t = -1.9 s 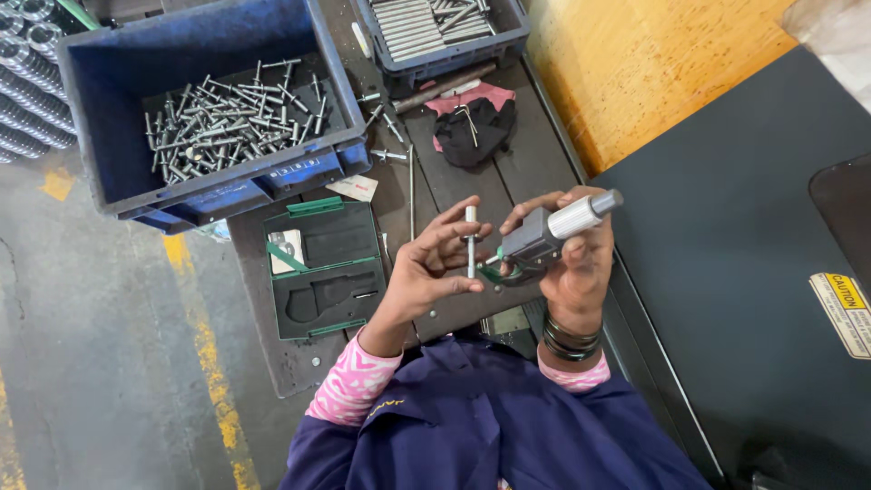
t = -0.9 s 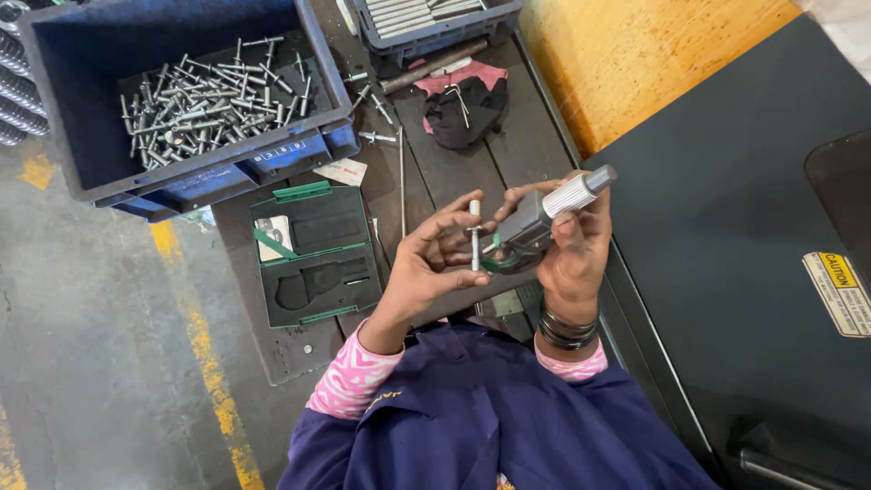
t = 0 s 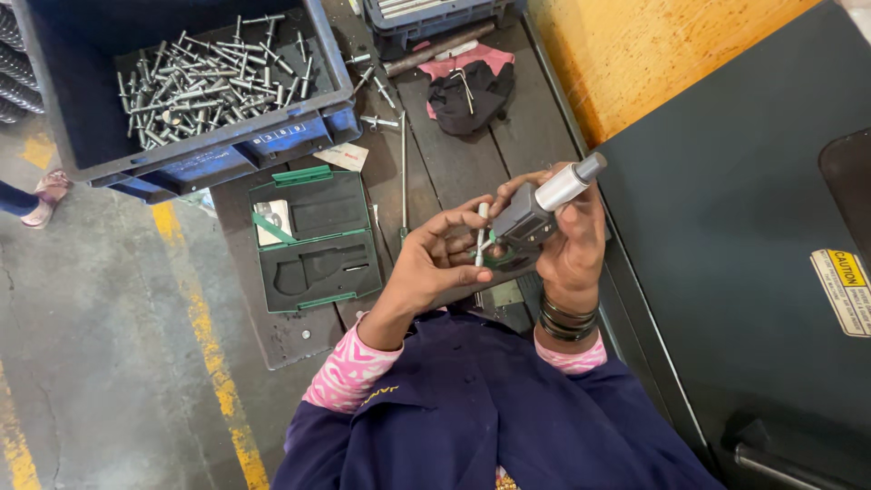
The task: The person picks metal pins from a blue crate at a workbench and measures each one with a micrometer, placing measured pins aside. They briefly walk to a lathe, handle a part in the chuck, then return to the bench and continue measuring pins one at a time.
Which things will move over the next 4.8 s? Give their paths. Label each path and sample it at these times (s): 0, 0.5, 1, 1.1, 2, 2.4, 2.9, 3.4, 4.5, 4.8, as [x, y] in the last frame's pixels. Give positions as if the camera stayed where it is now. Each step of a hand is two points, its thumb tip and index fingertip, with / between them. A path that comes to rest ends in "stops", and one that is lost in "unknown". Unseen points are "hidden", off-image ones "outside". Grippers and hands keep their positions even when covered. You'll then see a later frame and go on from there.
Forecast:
collared metal pin: [482, 234] [479, 236] [475, 237] [476, 237] [475, 235] [475, 239] [473, 239] [472, 241] [474, 250] [473, 252]
left hand: [483, 275]/[483, 225] [482, 273]/[475, 232] [480, 275]/[471, 238] [479, 275]/[469, 238] [477, 273]/[458, 233] [479, 278]/[457, 241] [477, 277]/[454, 242] [476, 276]/[452, 243] [472, 275]/[448, 251] [473, 278]/[450, 254]

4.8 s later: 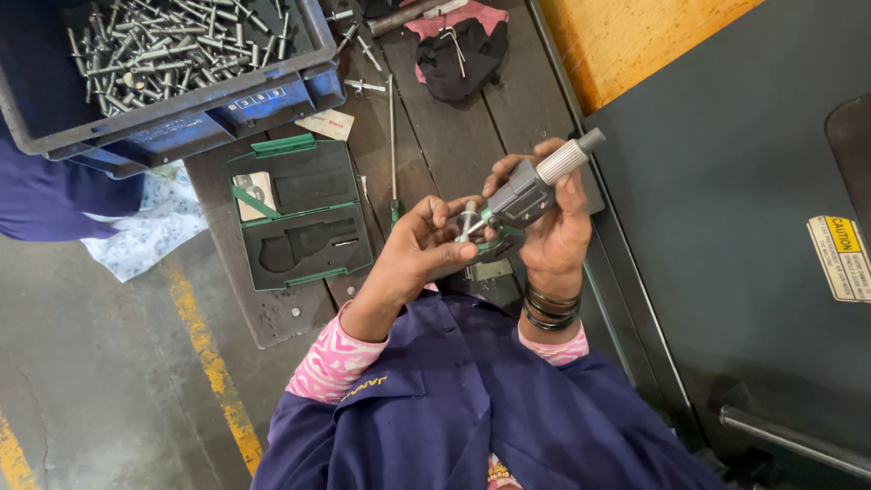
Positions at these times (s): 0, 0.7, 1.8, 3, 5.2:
digital micrometer: [525, 195] [521, 194] [328, 205] hidden hidden
sliding lathe door with window: [826, 214] [826, 214] [826, 214] [826, 214] outside
left hand: [468, 250]/[443, 226] [472, 252]/[447, 230] [288, 248]/[295, 251] [687, 342]/[694, 334] [738, 424]/[713, 436]
right hand: [572, 177]/[542, 149] [564, 178]/[535, 156] [327, 167]/[315, 173] outside unknown

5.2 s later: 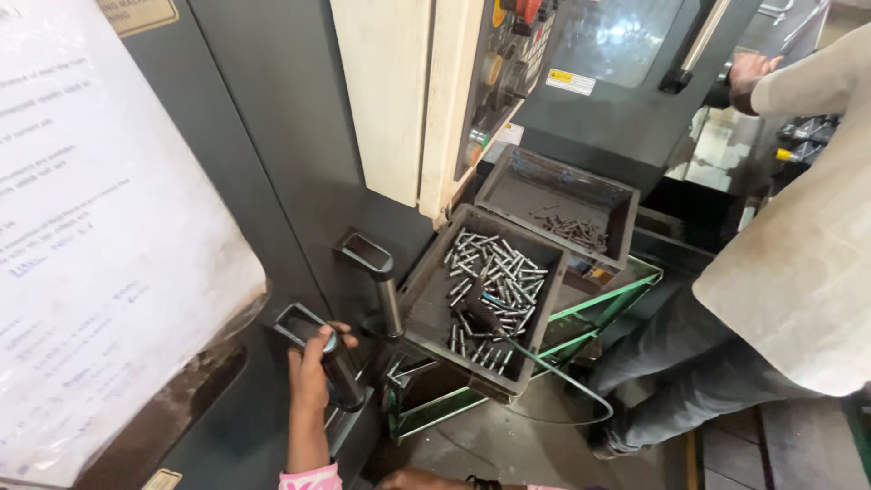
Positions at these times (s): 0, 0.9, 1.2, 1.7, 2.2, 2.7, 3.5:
collared metal pin: hidden hidden [14, 358] [14, 358] [142, 406] outside outside
plain metal rod: hidden [353, 447] [344, 408] [314, 317] [275, 358] [53, 376] [95, 362]
sliding lathe door with window: [150, 327] outside outside outside stops
left hand: [323, 330]/[343, 333] outside outside [45, 372]/[37, 372] [167, 388]/[140, 402] outside outside

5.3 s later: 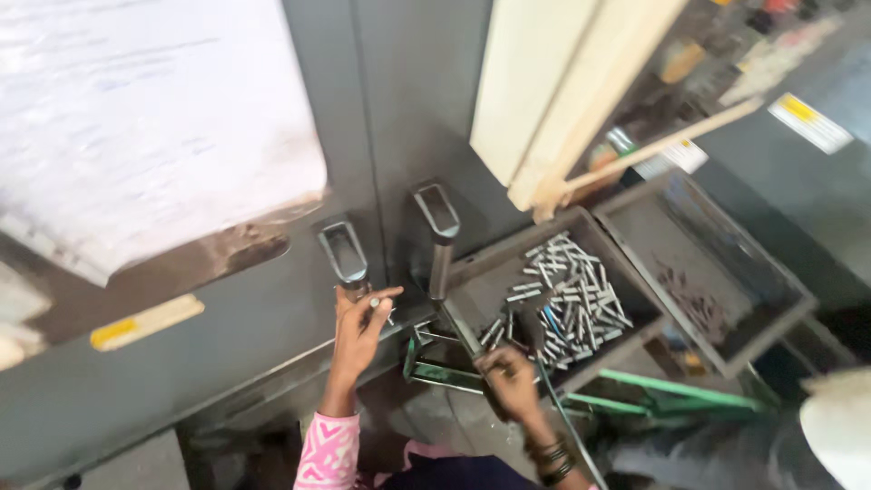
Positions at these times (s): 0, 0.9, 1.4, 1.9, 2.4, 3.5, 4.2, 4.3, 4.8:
collared metal pin: [381, 310] outside outside outside outside outside outside outside outside
sliding lathe door with window: [184, 245] [47, 312] stops
left hand: [390, 303]/[397, 290] outside outside outside outside outside outside outside outside
right hand: [485, 364]/[485, 363] [285, 473]/[276, 472] outside outside outside [214, 463]/[210, 479] [96, 473]/[67, 472] [93, 486]/[61, 486] outside

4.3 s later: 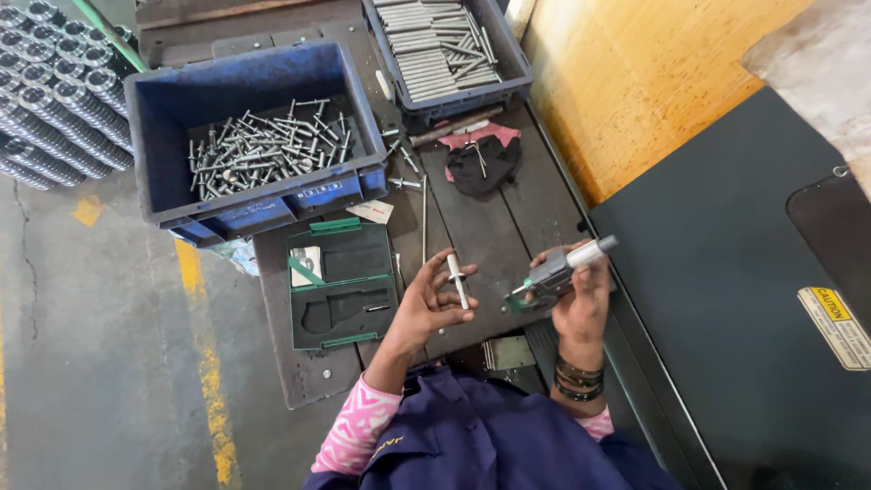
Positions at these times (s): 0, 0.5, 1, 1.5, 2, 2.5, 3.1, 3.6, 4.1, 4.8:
digital micrometer: [555, 274] [532, 275] [521, 274] [533, 271] [544, 268] [555, 266] [558, 248] [535, 254] [511, 257] [477, 266]
collared metal pin: [457, 280] [443, 290] [423, 304] [425, 301] [412, 297] [405, 297] [438, 262] [432, 276] [432, 271] [443, 274]
left hand: [466, 314]/[451, 249] [455, 319]/[434, 263] [435, 320]/[418, 285] [438, 323]/[419, 283] [424, 317]/[404, 278] [421, 322]/[394, 275] [449, 302]/[431, 233] [447, 317]/[425, 242] [447, 310]/[427, 236] [454, 315]/[440, 237]
right hand: [585, 274]/[574, 247] [562, 269]/[553, 247] [554, 264]/[542, 249] [572, 261]/[556, 247] [587, 251]/[562, 237] [596, 255]/[579, 239] [605, 242]/[595, 217] [582, 235]/[567, 211] [555, 226]/[535, 195] [519, 231]/[496, 207]

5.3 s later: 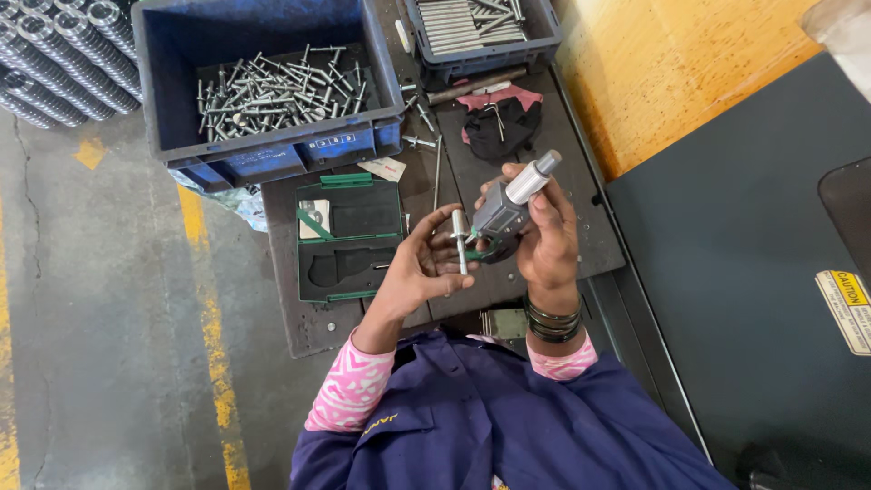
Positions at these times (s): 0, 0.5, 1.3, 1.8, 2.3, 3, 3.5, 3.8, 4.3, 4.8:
digital micrometer: [504, 214] [503, 222] [505, 238] [502, 245] [498, 239] [490, 223] [498, 215] [498, 218] [499, 224] [497, 225]
collared metal pin: [460, 242] [452, 254] [456, 271] [456, 274] [453, 272] [442, 260] [445, 251] [451, 250] [458, 254] [459, 256]
left hand: [466, 284]/[458, 208] [464, 287]/[448, 227] [466, 292]/[454, 253] [466, 295]/[455, 256] [463, 294]/[451, 252] [453, 286]/[440, 234] [457, 284]/[439, 218] [461, 287]/[446, 216] [469, 293]/[452, 222] [468, 293]/[454, 226]
right hand: [540, 197]/[514, 170] [537, 211]/[521, 180] [529, 220]/[519, 208] [536, 223]/[510, 208] [527, 226]/[514, 206] [528, 209]/[505, 183] [532, 205]/[517, 168] [532, 205]/[506, 182] [535, 205]/[506, 185] [531, 211]/[503, 187]

